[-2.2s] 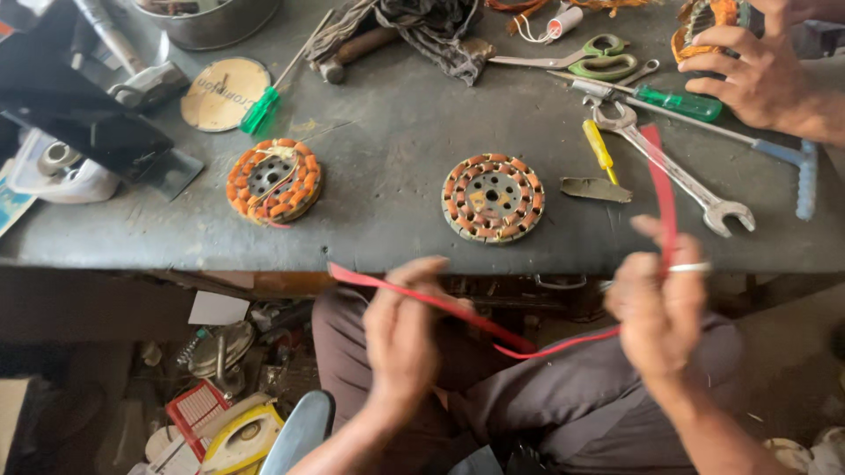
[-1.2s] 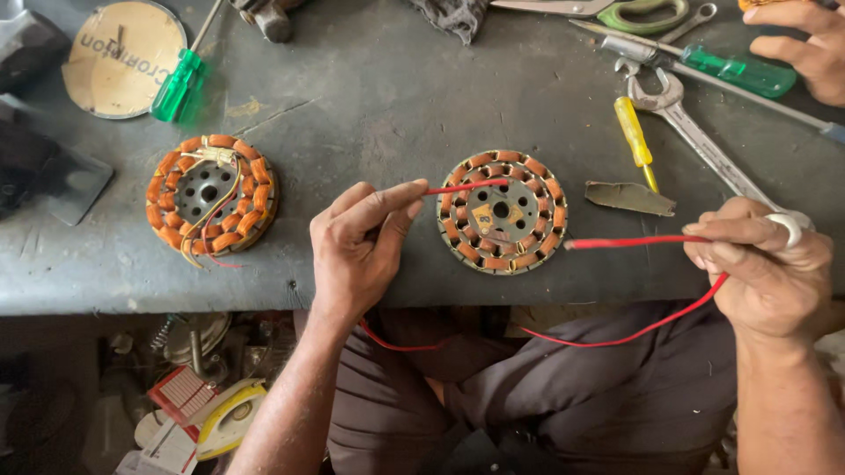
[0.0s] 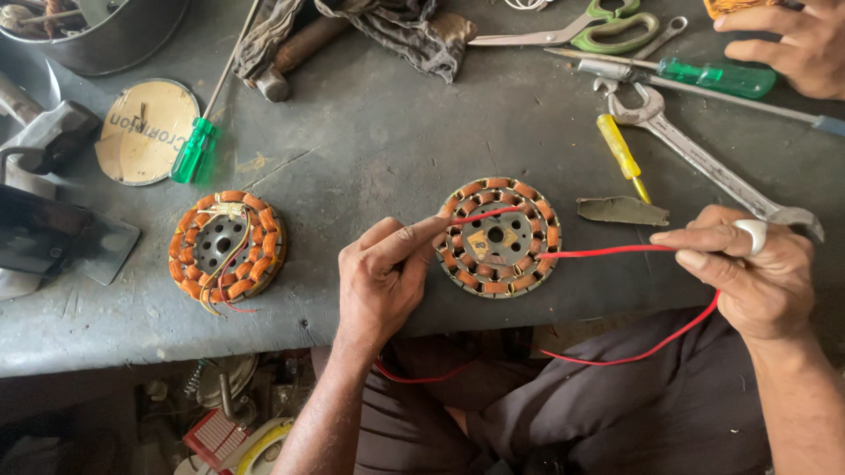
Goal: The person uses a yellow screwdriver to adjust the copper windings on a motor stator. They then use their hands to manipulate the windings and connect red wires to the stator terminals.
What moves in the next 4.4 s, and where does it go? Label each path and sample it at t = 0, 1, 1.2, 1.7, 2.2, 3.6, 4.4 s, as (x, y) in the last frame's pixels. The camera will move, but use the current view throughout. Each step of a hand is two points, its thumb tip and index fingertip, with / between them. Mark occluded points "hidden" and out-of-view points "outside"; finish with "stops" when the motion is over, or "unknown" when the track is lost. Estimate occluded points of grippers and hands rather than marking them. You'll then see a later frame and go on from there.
red test lead wire: (446, 224) (452, 230) (451, 230) (448, 229) (445, 231) (396, 290) (384, 292)
red test lead wire: (684, 249) (685, 251) (685, 251) (679, 248) (673, 247) (648, 263) (663, 263)
left hand: (435, 235)/(440, 211) (435, 241)/(442, 220) (436, 240)/(442, 220) (434, 240)/(439, 218) (433, 240)/(436, 218) (385, 298)/(389, 282) (378, 307)/(378, 284)
right hand: (682, 259)/(670, 242) (679, 257)/(668, 245) (679, 259)/(667, 246) (677, 256)/(662, 245) (674, 256)/(662, 245) (642, 266)/(629, 254) (651, 269)/(641, 256)

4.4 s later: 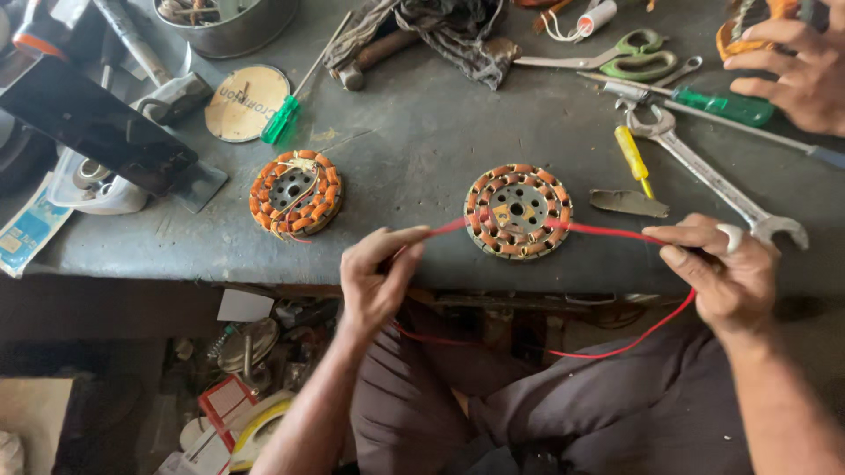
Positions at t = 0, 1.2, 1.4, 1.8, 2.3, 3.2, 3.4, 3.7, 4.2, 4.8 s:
red test lead wire: (425, 235) (399, 183) (401, 182) (402, 183) (401, 183) (402, 185) (403, 186) (400, 187) (421, 191) (456, 218)
red test lead wire: (671, 244) (404, 182) (405, 180) (408, 181) (407, 181) (408, 183) (407, 184) (406, 184) (427, 190) (580, 237)
grey sandpaper scrap: (629, 203) (513, 186) (492, 183) (483, 175) (480, 172) (482, 178) (480, 178) (490, 171) (508, 131) (542, 142)
left hand: (418, 247)/(421, 227) (406, 189)/(418, 188) (406, 183)/(416, 185) (406, 186)/(418, 187) (407, 187)/(418, 187) (408, 190)/(419, 190) (408, 190)/(418, 189) (405, 190)/(416, 190) (427, 199)/(437, 194) (462, 237)/(471, 217)
right hand: (660, 250)/(652, 236) (512, 183)/(503, 166) (484, 173)/(479, 168) (486, 175)/(487, 166) (486, 172)/(485, 163) (489, 178)/(490, 170) (486, 177)/(486, 169) (487, 172)/(488, 168) (518, 119)/(521, 103) (581, 259)/(581, 229)

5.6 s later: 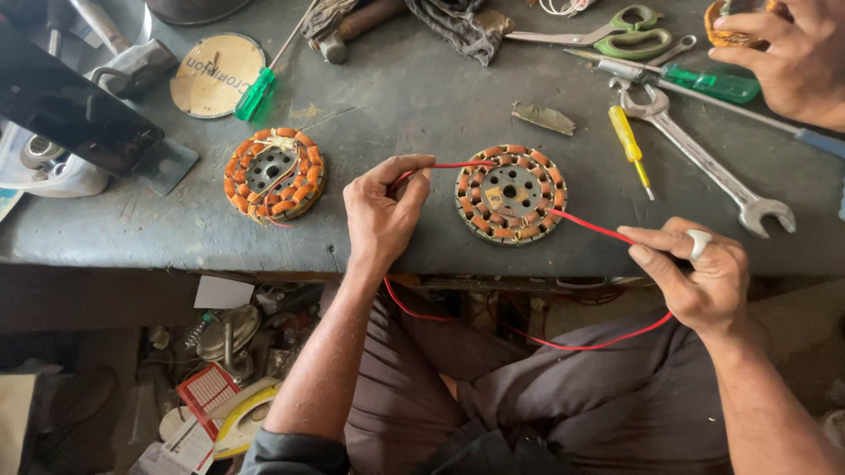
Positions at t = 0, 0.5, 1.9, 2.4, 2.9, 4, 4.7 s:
red test lead wire: (640, 245) (641, 243) (616, 256) (619, 253) (626, 254) (422, 165) (415, 157)
grey sandpaper scrap: (544, 117) (544, 117) (544, 117) (544, 117) (544, 117) (544, 117) (512, 137)
left hand: (422, 172)/(426, 159) (418, 165)/(420, 153) (419, 172)/(422, 157) (421, 171)/(424, 155) (419, 170)/(420, 156) (417, 181)/(434, 178) (412, 163)/(427, 162)
right hand: (635, 245)/(630, 229) (636, 246)/(630, 228) (610, 263)/(605, 244) (617, 257)/(611, 237) (623, 257)/(617, 238) (574, 114)/(571, 104) (521, 139)/(525, 120)

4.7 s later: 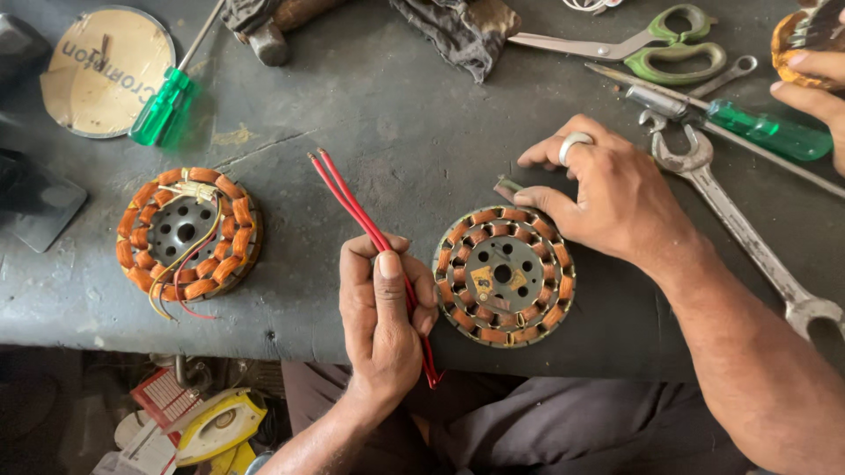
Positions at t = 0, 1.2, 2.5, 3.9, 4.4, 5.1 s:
red test lead wire: (380, 248) (378, 248) (386, 251) (396, 300) (434, 233) (444, 229)
red test lead wire: (388, 247) (386, 246) (393, 249) (684, 370) (621, 359) (620, 368)
grey sandpaper scrap: (512, 190) (522, 234) (523, 234) (564, 160) stops
left hand: (384, 261)/(404, 249) (382, 262)/(403, 252) (388, 263)/(408, 251) (404, 324)/(418, 293) (446, 235)/(447, 216) (443, 230)/(444, 213)
right hand: (525, 196)/(531, 169) (524, 238)/(524, 226) (526, 239)/(531, 228) (658, 375)/(677, 334) (616, 359)/(614, 346) (621, 367)/(620, 360)

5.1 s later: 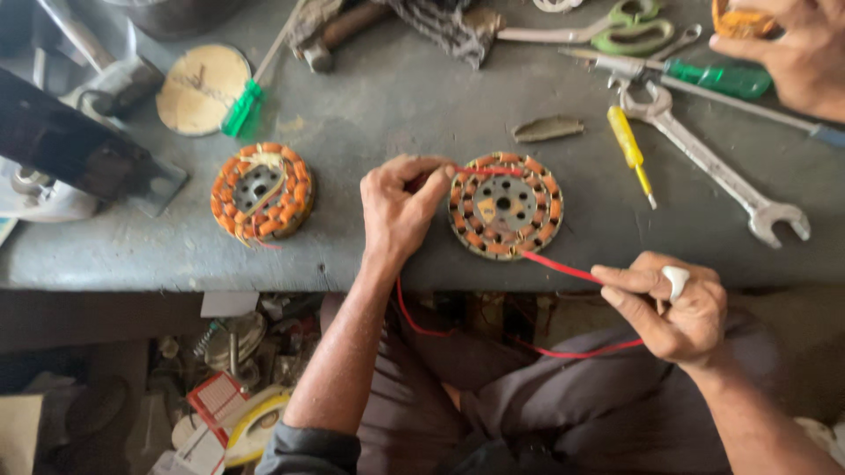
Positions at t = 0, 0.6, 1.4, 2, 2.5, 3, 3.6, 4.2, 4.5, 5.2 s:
red test lead wire: (607, 284) (607, 279) (627, 268) (621, 272) (624, 277) (624, 268) (607, 284) (612, 285) (612, 287) (623, 270)
right hand: (610, 285)/(605, 273) (609, 284)/(603, 271) (627, 270)/(625, 257) (625, 274)/(621, 260) (629, 277)/(623, 267) (629, 272)/(626, 257) (610, 284)/(605, 275) (617, 285)/(609, 274) (616, 287)/(609, 277) (627, 273)/(623, 260)

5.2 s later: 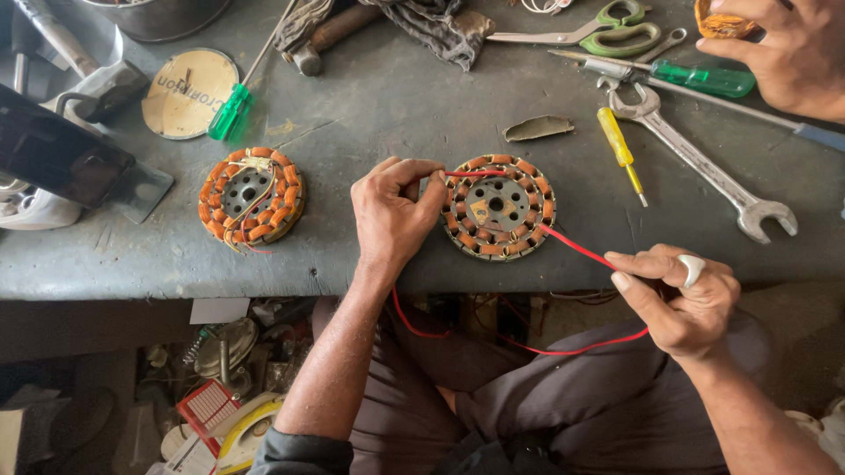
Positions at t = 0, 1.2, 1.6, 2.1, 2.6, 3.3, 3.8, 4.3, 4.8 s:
red test lead wire: (438, 174) (455, 175) (460, 180) (460, 181) (460, 182) (460, 182) (444, 176) stops
left hand: (435, 175)/(435, 163) (450, 179)/(452, 166) (457, 181)/(458, 168) (455, 182)/(456, 169) (456, 182)/(457, 169) (454, 183)/(455, 170) (441, 176)/(440, 168) stops

